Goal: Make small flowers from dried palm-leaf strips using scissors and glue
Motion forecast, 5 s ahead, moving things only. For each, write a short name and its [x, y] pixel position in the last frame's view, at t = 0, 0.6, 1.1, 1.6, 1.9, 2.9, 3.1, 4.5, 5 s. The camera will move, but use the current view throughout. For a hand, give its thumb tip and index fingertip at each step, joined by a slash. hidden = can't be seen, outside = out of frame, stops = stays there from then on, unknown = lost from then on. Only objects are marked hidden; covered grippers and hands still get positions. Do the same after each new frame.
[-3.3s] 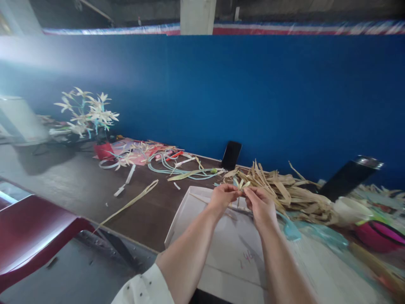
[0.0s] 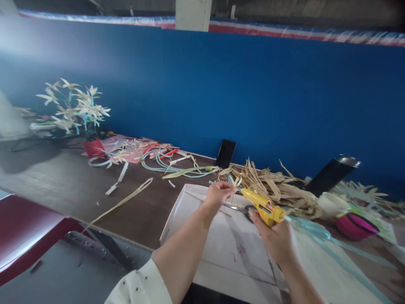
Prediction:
yellow hot glue gun: [265, 208] [263, 207] [263, 208] [263, 207] [263, 207] [264, 207] [264, 207] [354, 255] [360, 257]
right hand: [252, 212]/[254, 215] [251, 210]/[254, 210] [251, 210]/[254, 212] [251, 209]/[255, 213] [251, 210]/[256, 213] [252, 209]/[255, 215] [251, 210]/[255, 216] [347, 243]/[354, 252] [360, 259]/[357, 253]

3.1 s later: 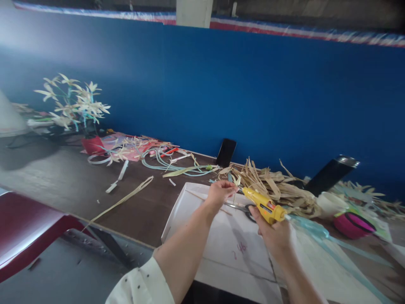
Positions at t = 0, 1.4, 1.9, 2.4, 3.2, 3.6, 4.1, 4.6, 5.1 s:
yellow hot glue gun: [266, 206] [353, 253] [359, 255] [367, 256] stops
right hand: [253, 208]/[256, 215] [346, 242]/[352, 251] [358, 257]/[355, 251] [325, 224]/[321, 218] [243, 185]/[241, 186] [242, 187]/[241, 191] stops

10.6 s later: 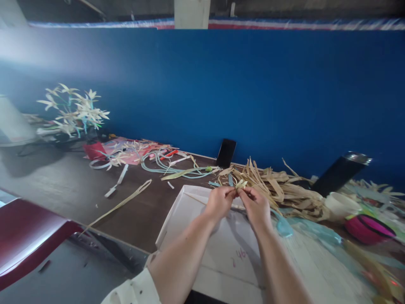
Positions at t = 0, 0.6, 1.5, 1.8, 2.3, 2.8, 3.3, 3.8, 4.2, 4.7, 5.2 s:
small palm-leaf flower: [240, 185] [238, 186] [229, 179] [230, 179] [237, 184] stops
left hand: [235, 191]/[237, 199] [231, 191]/[234, 198] [227, 185]/[230, 192] [230, 185]/[233, 192] [234, 190]/[235, 197] [234, 191]/[236, 196] [233, 192]/[234, 198] [234, 192]/[235, 197] [232, 192]/[234, 198] [231, 192]/[234, 198] [232, 190]/[234, 194]
right hand: [239, 189]/[238, 191] [239, 189]/[235, 189] [240, 188]/[238, 187] [240, 188]/[238, 187] [238, 188]/[237, 188] [240, 188]/[240, 184] [239, 189]/[242, 182] stops

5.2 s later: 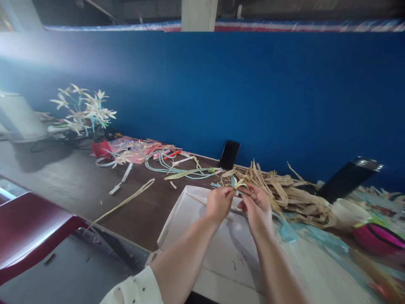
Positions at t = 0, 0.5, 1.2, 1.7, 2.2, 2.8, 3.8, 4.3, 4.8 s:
left hand: [234, 192]/[237, 196] [236, 191]/[236, 200] [237, 193]/[241, 196] [238, 191]/[240, 195] [236, 191]/[240, 196] [235, 189]/[240, 188] stops
right hand: [242, 193]/[247, 185] [253, 189]/[247, 190] [245, 190]/[245, 193] [243, 191]/[244, 193] [249, 190]/[248, 184] [259, 190]/[262, 188] [255, 189]/[254, 186] [250, 189]/[248, 188] [250, 190]/[248, 190]

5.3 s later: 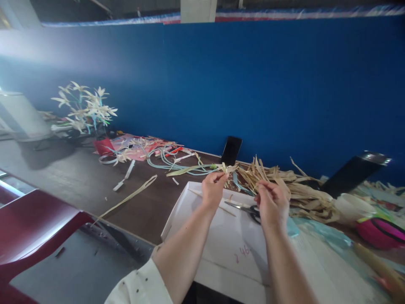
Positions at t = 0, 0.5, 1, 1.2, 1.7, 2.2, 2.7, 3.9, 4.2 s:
small palm-leaf flower: [226, 171] [222, 169] [225, 170] [226, 171] [226, 172] [228, 173] [231, 174] [240, 181] [241, 182]
left hand: [226, 175]/[226, 174] [224, 174]/[224, 174] [227, 176]/[227, 177] [228, 176]/[228, 178] [229, 177]/[229, 179] [231, 179]/[230, 181] [235, 181]/[233, 183] [244, 186]/[242, 188] [244, 188]/[242, 188]
right hand: [259, 184]/[260, 181] [247, 192]/[246, 193] [244, 200]/[247, 205] [243, 203]/[244, 205] [248, 187]/[247, 191] [249, 189]/[250, 187] [250, 187]/[250, 182] [252, 184]/[251, 184] [257, 183]/[256, 184]

